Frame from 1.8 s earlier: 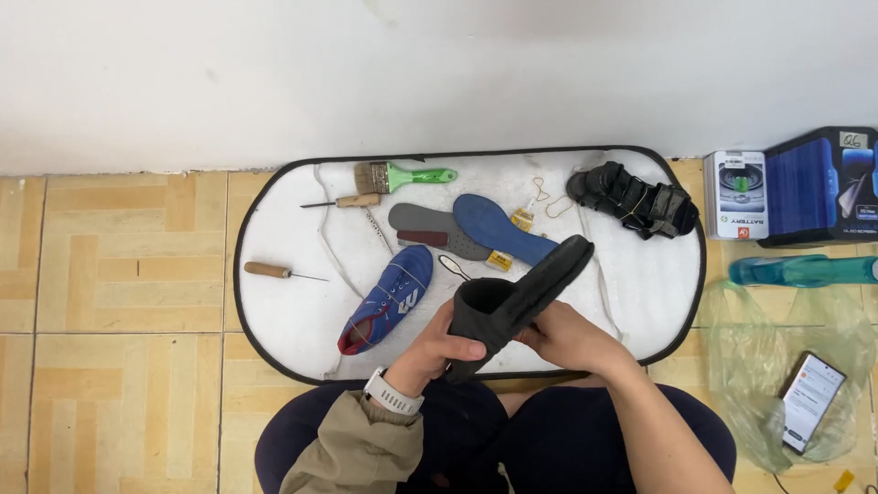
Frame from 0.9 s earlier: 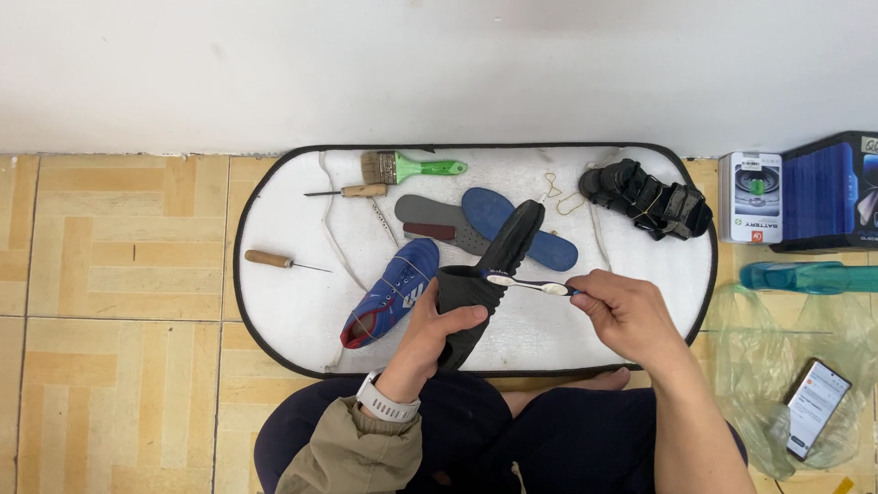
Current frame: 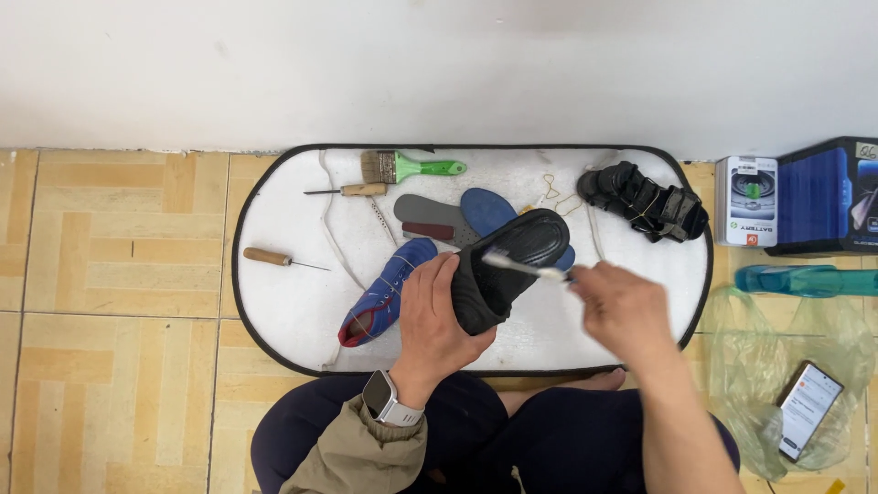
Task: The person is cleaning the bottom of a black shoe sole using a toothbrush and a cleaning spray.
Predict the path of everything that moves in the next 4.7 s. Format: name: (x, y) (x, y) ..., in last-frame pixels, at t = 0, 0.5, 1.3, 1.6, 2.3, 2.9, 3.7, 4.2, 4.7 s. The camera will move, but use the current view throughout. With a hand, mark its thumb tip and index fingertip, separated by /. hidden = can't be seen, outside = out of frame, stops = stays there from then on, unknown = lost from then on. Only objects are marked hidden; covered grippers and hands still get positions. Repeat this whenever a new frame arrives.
black slide sandal: (505, 268) (498, 265) (486, 252) (483, 249) (479, 248) (474, 247) (508, 269) (488, 256) (469, 262)
blue and white toothbrush: (549, 273) (607, 239) (609, 243) (611, 235) (565, 269) (582, 251) (550, 269) (613, 231) (608, 252)
left hand: (489, 312)/(458, 254) (481, 311)/(449, 253) (470, 299)/(432, 250) (469, 297)/(428, 250) (468, 297)/(424, 250) (467, 295)/(418, 248) (488, 314)/(459, 256) (473, 303)/(436, 251) (484, 309)/(437, 260)
right hand: (575, 280)/(570, 286) (612, 251)/(612, 249) (603, 257)/(601, 253) (609, 250)/(607, 246) (573, 273)/(572, 281) (592, 264)/(589, 263) (566, 280)/(558, 284) (616, 248)/(609, 251) (610, 265)/(605, 261)

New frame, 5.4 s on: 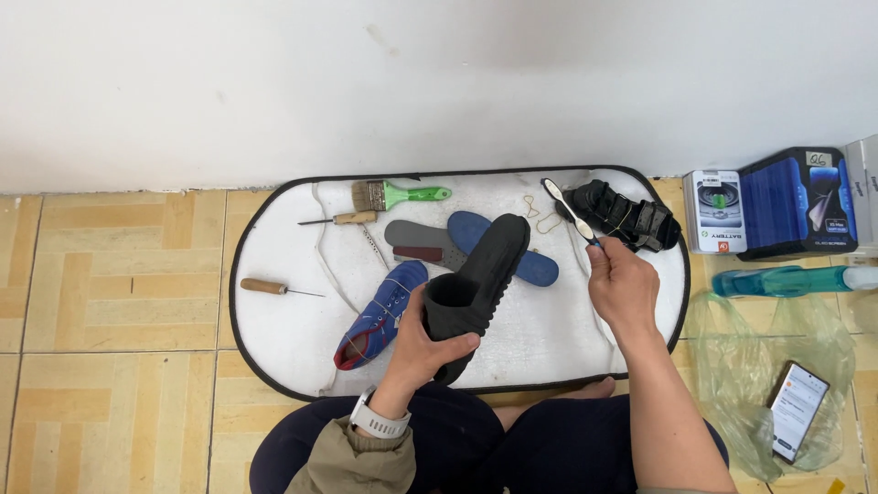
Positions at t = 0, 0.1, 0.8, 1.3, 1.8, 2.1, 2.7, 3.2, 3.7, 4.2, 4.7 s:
black slide sandal: (476, 291) (465, 286) (487, 300) (453, 286) (435, 277) (444, 282) (447, 281) (451, 291) stops
blue and white toothbrush: (583, 228) (582, 228) (568, 270) (563, 246) (543, 265) (521, 322) stops
teal spray bottle: (796, 281) (796, 281) (796, 281) (796, 281) (796, 281) (796, 281) (791, 281) (544, 313) stops
left hand: (483, 343)/(446, 288) (483, 339)/(427, 271) (489, 355)/(451, 268) (432, 317)/(442, 278) (408, 279)/(432, 275) (417, 271)/(439, 281) (411, 287)/(453, 276) (410, 285)/(465, 293) (409, 281)/(478, 299) stops
right hand: (599, 248)/(593, 250) (597, 249)/(590, 253) (588, 276)/(573, 277) (579, 266)/(569, 266) (565, 279)/(564, 274) (615, 287)/(641, 294) (812, 247)/(847, 219) (525, 324)/(502, 300) (524, 321)/(506, 303) (531, 307)/(515, 290) (529, 311)/(516, 292)

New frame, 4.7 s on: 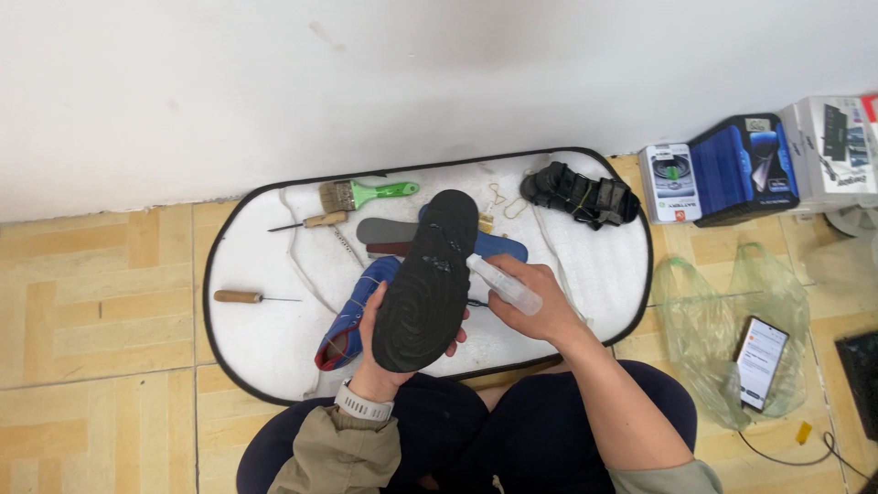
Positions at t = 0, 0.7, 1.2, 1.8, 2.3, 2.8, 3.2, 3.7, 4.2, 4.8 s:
black slide sandal: (427, 281) (428, 281) (426, 277) (423, 280) (418, 271) (408, 268) (401, 265) (395, 263) (425, 273) (429, 274)
blue and white toothbrush: (481, 305) (481, 305) (481, 305) (511, 306) (475, 232) (458, 282) (466, 266) (464, 278) (486, 224) (484, 238)
teal spray bottle: (510, 288) (784, 247) (739, 239) stops
left hand: (383, 278)/(452, 288) (388, 283)/(451, 284) (384, 282)/(452, 283) (379, 282)/(442, 285) (377, 277)/(440, 281) (370, 273)/(426, 275) (362, 262)/(416, 269) (350, 276)/(412, 274) (383, 271)/(426, 275) (395, 270)/(434, 268)
right hand: (497, 293)/(483, 275) (816, 213)/(859, 242) (724, 284)/(760, 291) (532, 323)/(535, 319) (507, 241)/(499, 239) (487, 288)/(483, 294) (492, 280)/(482, 275) (489, 283)/(482, 290) (509, 243)/(506, 239) (508, 259)/(506, 258)

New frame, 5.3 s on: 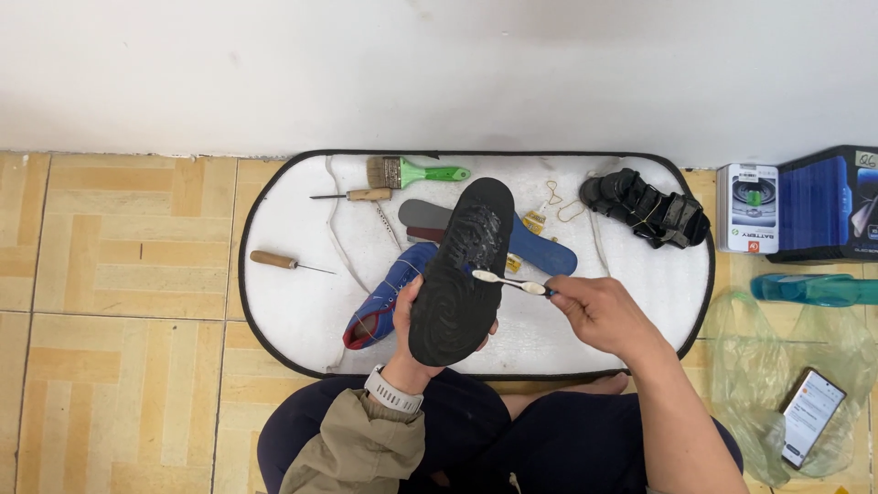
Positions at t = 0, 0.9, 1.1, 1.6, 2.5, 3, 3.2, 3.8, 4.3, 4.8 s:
black slide sandal: (462, 272) (458, 271) (455, 269) (457, 270) (478, 281) (479, 281) (477, 280) stops
blue and white toothbrush: (532, 287) (560, 247) (541, 277) (559, 269) (532, 251) (562, 243) (581, 240) (549, 243) (517, 261) (543, 232)
left hand: (424, 263)/(479, 277) (414, 272)/(476, 274) (410, 271)/(477, 275) (412, 272)/(470, 264) (442, 270)/(487, 271) (447, 263)/(495, 272) (440, 269)/(491, 274) (430, 287)/(464, 283) stops
right hand: (555, 290)/(546, 301) (583, 261)/(571, 264) (561, 278)/(552, 280) (583, 275)/(568, 283) (553, 259)/(544, 265) (584, 256)/(578, 257) (603, 251)/(592, 255) (567, 257)/(561, 257) (534, 277)/(530, 273) (560, 249)/(553, 250)

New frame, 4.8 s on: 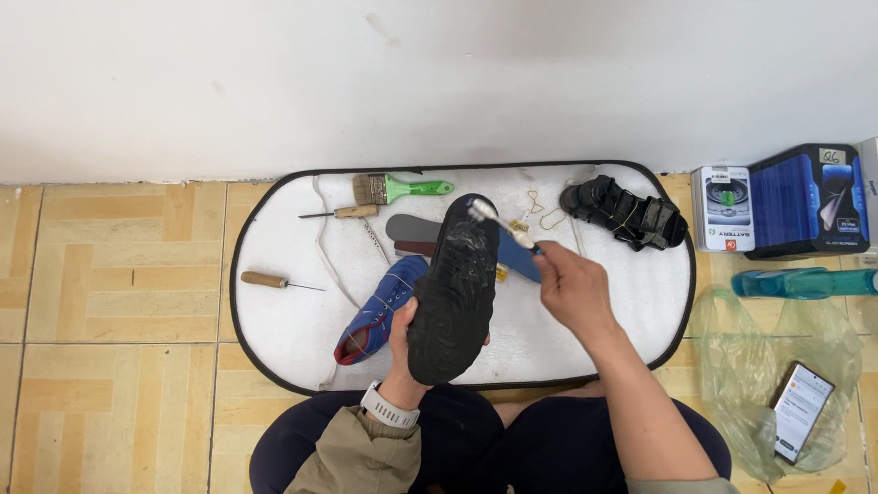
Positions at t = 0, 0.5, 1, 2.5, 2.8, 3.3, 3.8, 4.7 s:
blue and white toothbrush: (523, 239) (510, 267) (536, 243) (489, 305) (546, 238) (519, 266) (535, 265) (536, 272)
left hand: (414, 292)/(454, 283) (395, 293)/(437, 280) (399, 287)/(459, 280) (409, 286)/(453, 281) (406, 288)/(451, 280) (396, 291)/(437, 280) (402, 288)/(446, 279) (414, 286)/(458, 281)
right hand: (539, 254)/(533, 256) (527, 278)/(522, 279) (554, 253)/(543, 252) (512, 304)/(507, 306) (561, 255)/(554, 253) (537, 279)/(536, 285) (559, 274)/(555, 284) (554, 277)/(559, 291)

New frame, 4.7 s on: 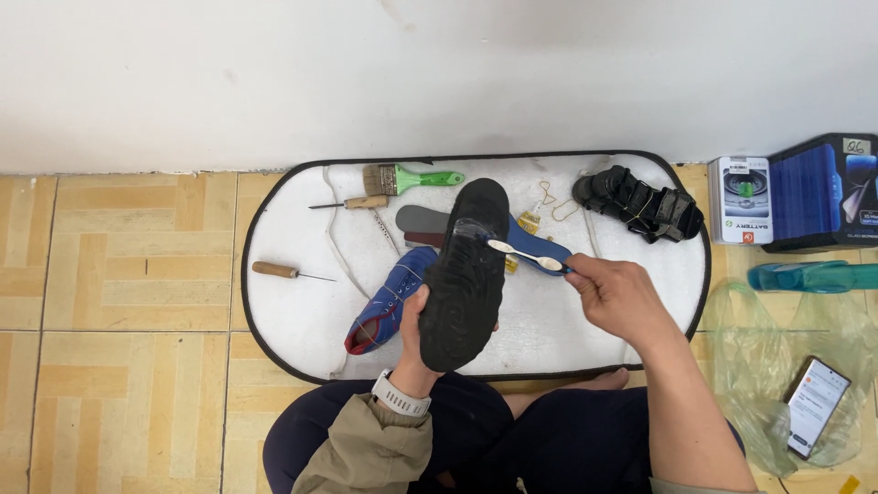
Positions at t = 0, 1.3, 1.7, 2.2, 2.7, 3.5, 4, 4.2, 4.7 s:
black slide sandal: (465, 274) (463, 278) (464, 274) (451, 269) (449, 268) (433, 263) (476, 278) stops
blue and white toothbrush: (549, 263) (531, 275) (514, 270) (512, 275) (512, 277) (514, 293) (507, 276) (511, 281) (525, 278)
left hand: (426, 276)/(470, 272) (422, 272)/(475, 267) (422, 278)/(471, 269) (409, 278)/(464, 269) (404, 271)/(460, 261) (392, 273)/(438, 266) (434, 279)/(481, 278) (438, 283)/(481, 278) (438, 275)/(486, 273)
right hand: (567, 269)/(572, 283) (552, 278)/(555, 298) (533, 280)/(531, 292) (534, 286)/(534, 298) (535, 287)/(537, 300) (539, 295)/(548, 317) (527, 284)/(535, 302) (532, 288)/(540, 304) (544, 283)/(550, 299)

